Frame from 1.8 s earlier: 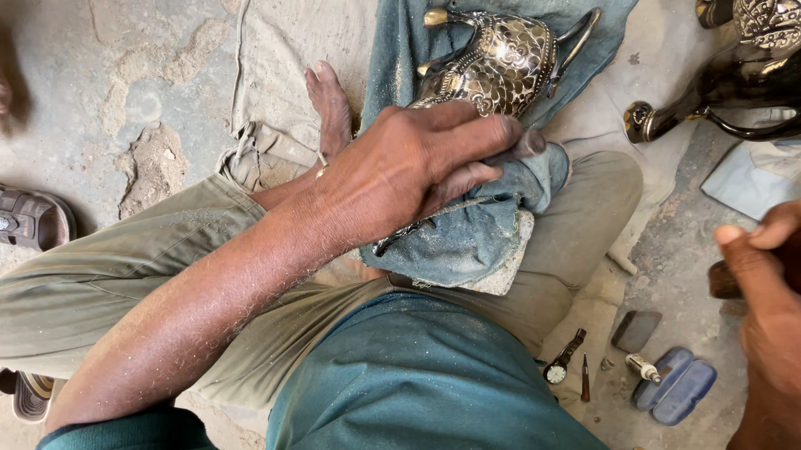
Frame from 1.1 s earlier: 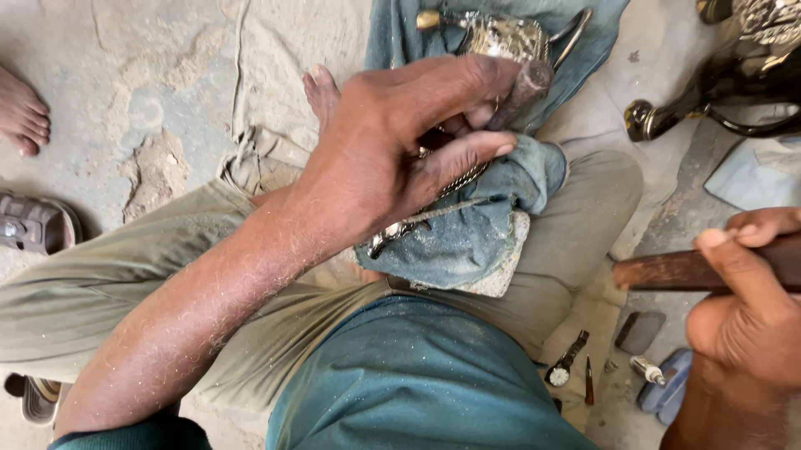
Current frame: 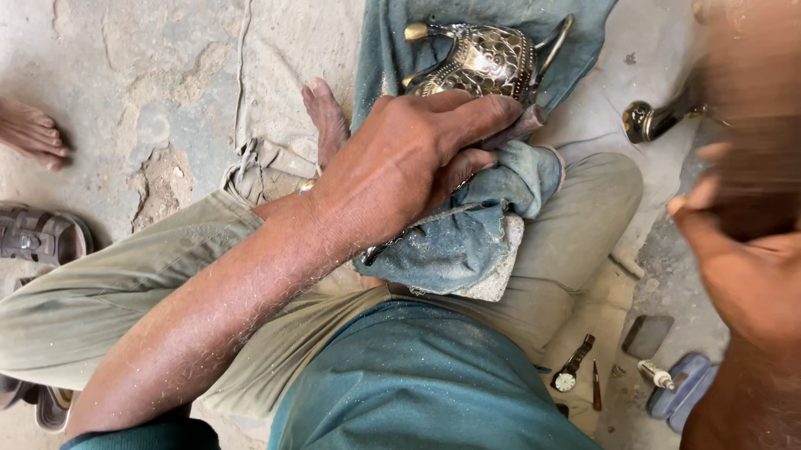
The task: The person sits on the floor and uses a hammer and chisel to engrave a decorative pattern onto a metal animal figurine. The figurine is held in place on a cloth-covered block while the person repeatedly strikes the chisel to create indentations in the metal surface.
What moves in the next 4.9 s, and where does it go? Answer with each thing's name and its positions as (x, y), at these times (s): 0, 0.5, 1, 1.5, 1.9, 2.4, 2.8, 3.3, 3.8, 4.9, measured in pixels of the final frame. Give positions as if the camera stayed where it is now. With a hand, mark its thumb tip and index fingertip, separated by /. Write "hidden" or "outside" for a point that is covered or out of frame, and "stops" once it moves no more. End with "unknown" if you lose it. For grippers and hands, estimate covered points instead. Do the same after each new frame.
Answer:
metal chisel: (516, 129) (500, 140) (495, 148) (484, 158) (478, 158) (486, 172) (491, 177) (435, 101) (527, 122) (528, 136)
wooden mallet stick: (757, 169) (756, 192) (764, 192) (752, 224) (711, 159) (770, 228) (723, 177) (726, 223) (694, 256) (607, 175)
left hand: (497, 158)/(520, 114) (479, 175)/(501, 122) (480, 178)/(493, 130) (468, 182)/(484, 135) (466, 179)/(482, 138) (468, 203)/(486, 162) (472, 202)/(492, 164) (460, 152)/(459, 91) (504, 154)/(543, 98) (509, 142)/(554, 104)
right hand: (685, 186)/(703, 181) (677, 224)/(713, 203) (691, 222)/(713, 215) (686, 212)/(711, 187) (701, 209)/(730, 191) (702, 227)/(720, 224) (681, 221)/(703, 205) (631, 225)/(656, 208) (615, 255)/(657, 229) (607, 244)/(616, 224)

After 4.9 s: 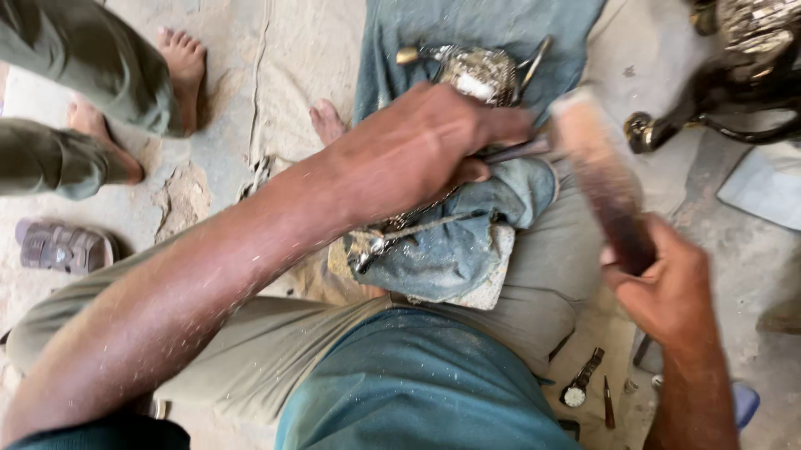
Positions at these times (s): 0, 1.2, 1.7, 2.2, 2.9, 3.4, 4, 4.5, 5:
metal chisel: (516, 151) (401, 175) (381, 195) (388, 222) (249, 254) (358, 123) (425, 125) (423, 116) (420, 115)
wooden mallet stick: (607, 188) hidden hidden hidden hidden hidden (627, 242) (745, 15) outside
engraved brass cow figurine: (473, 87) (446, 144) (439, 157) (422, 145) stops
left hand: (497, 158)/(540, 121) (419, 181)/(406, 160) (409, 190)/(398, 174) (413, 213)/(407, 215) (242, 271)/(252, 239) (374, 156)/(380, 140) (429, 169)/(427, 98) (426, 161)/(418, 89) (429, 164)/(418, 94)
right hand: (610, 256)/(619, 236) (495, 188)/(515, 138) (496, 239)/(490, 216) (545, 250)/(557, 217) (508, 178)/(505, 161) (491, 180)/(490, 149) (575, 269)/(595, 245) (724, 110)/(715, 112) outside/(739, 77)

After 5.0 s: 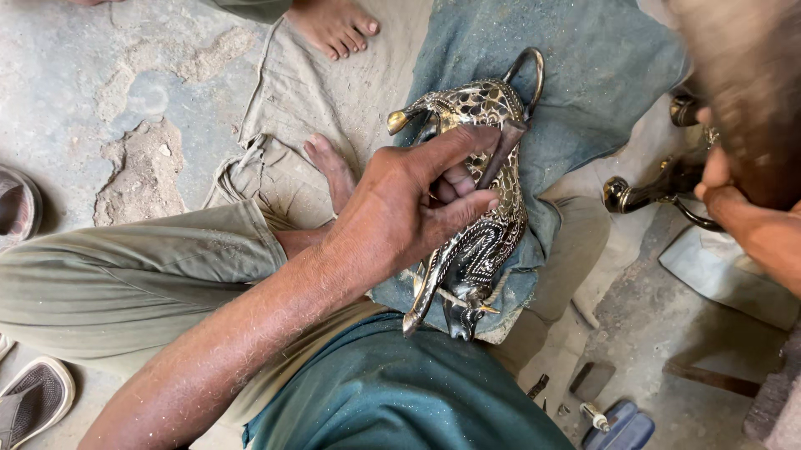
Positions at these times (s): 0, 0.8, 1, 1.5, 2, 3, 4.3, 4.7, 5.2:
metal chisel: (497, 159) (508, 167) (511, 166) (523, 174) (532, 185) (530, 163) (561, 190) (555, 210) (566, 191)
wooden mallet stick: (755, 106) (749, 124) (750, 126) (765, 153) (770, 178) (745, 303) (738, 329) (710, 263) (744, 295)
left hand: (493, 207)/(499, 138) (500, 213)/(511, 143) (498, 214)/(515, 144) (503, 219)/(530, 145) (513, 224)/(549, 156) (515, 209)/(535, 135) (531, 228)/(582, 169) (530, 237)/(579, 201) (532, 217)/(574, 171)
right hand: (759, 174)/(707, 177) (761, 197)/(686, 196) (795, 194)/(710, 201) (693, 226)/(729, 195) (728, 239)/(754, 215) (722, 253)/(721, 236) (736, 285)/(778, 277) (699, 309)/(716, 287) (673, 342)/(713, 302)

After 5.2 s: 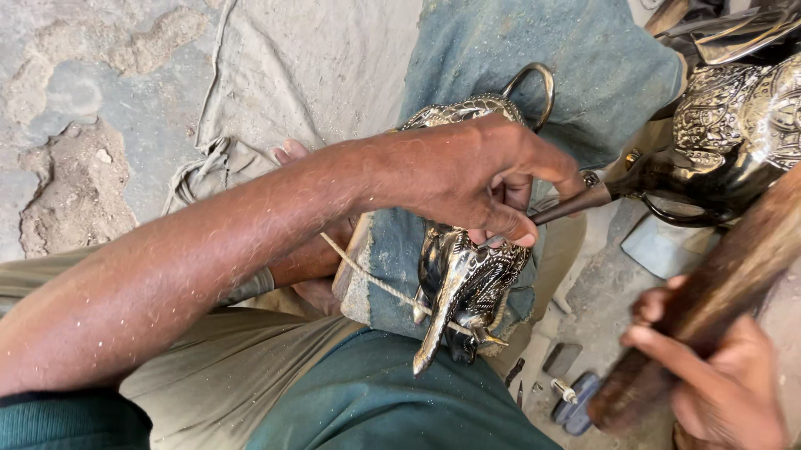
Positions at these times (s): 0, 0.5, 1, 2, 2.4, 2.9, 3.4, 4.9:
metal chisel: (559, 210) (581, 251) (582, 248) (582, 255) (578, 258) (581, 258) (576, 261) (530, 189)
wooden mallet stick: (707, 294) (796, 300) (776, 299) (795, 399) (735, 327) (793, 405) (775, 324) (722, 308)
left hand: (527, 238)/(565, 187) (547, 275)/(611, 243) (548, 273)/(610, 245) (543, 280)/(617, 256) (538, 284)/(606, 267) (543, 283)/(617, 264) (537, 284)/(605, 267) (521, 231)/(529, 186)
right hand: (644, 337)/(680, 300) (710, 358)/(721, 345) (709, 356)/(730, 340) (743, 353)/(754, 361) (728, 369)/(746, 368) (738, 365)/(772, 364) (717, 386)/(740, 374) (635, 322)/(662, 305)

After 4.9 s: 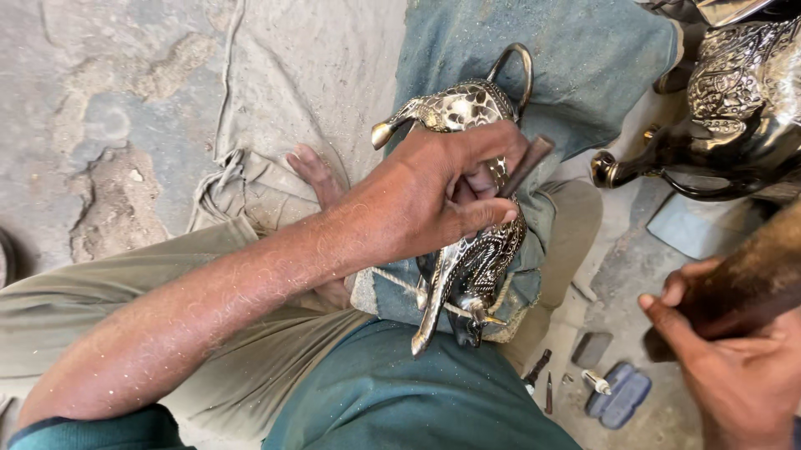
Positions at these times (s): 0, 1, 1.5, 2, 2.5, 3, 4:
metal chisel: (521, 171) (483, 152) (498, 158) (506, 168) (520, 174) (529, 184) (545, 197)
wooden mallet stick: (745, 281) (647, 94) (683, 76) (691, 93) (671, 122) (729, 283) (737, 188)
left hand: (514, 213)/(520, 168) (485, 200)/(478, 147) (493, 209)/(491, 140) (499, 220)/(506, 151) (505, 223)/(523, 152) (514, 231)/(535, 166) (520, 235)/(558, 173)
right hand: (652, 302)/(679, 282) (660, 149)/(673, 153) (655, 141)/(667, 143) (657, 143)/(668, 142) (683, 193)/(698, 193) (693, 226)/(706, 209) (717, 262)/(714, 262)

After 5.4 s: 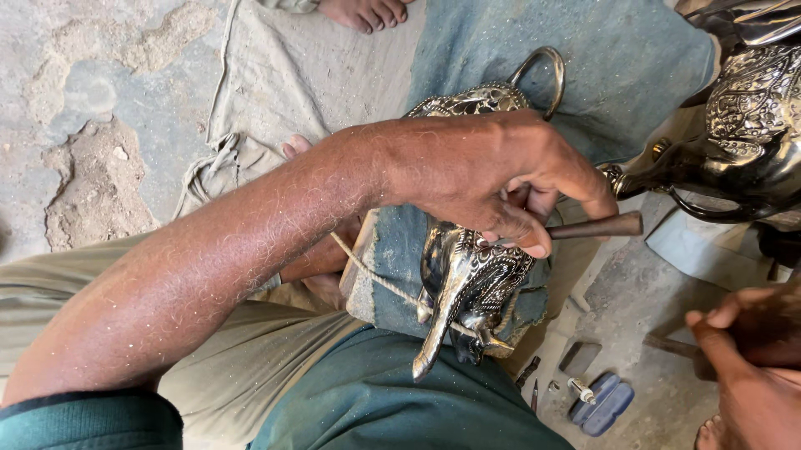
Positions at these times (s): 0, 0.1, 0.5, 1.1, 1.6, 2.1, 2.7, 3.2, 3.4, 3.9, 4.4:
metal chisel: (582, 229) (580, 224) (584, 232) (577, 204) (559, 184) (503, 186) (493, 187) (470, 188) (477, 187) (477, 185) (487, 210)
wooden mallet stick: (766, 331) (740, 349) (781, 271) (735, 309) (753, 197) (631, 248) (636, 180) (641, 105) (645, 114) (654, 133) (661, 149)
left hand: (546, 263)/(612, 222) (541, 258)/(604, 215) (547, 265)/(607, 228) (548, 240)/(593, 175) (535, 230)/(552, 184) (506, 236)/(519, 171) (492, 236)/(491, 161) (484, 229)/(469, 176) (486, 237)/(474, 168) (488, 233)/(476, 168) (486, 251)/(473, 178)
right hand: (697, 330)/(708, 324) (712, 336)/(715, 331) (713, 323)/(725, 309) (654, 292)/(688, 269) (690, 248)/(706, 228) (658, 288)/(669, 277) (658, 181)/(675, 164) (618, 120)/(630, 96) (640, 143)/(652, 121) (679, 171)/(691, 151) (703, 215)/(715, 195)

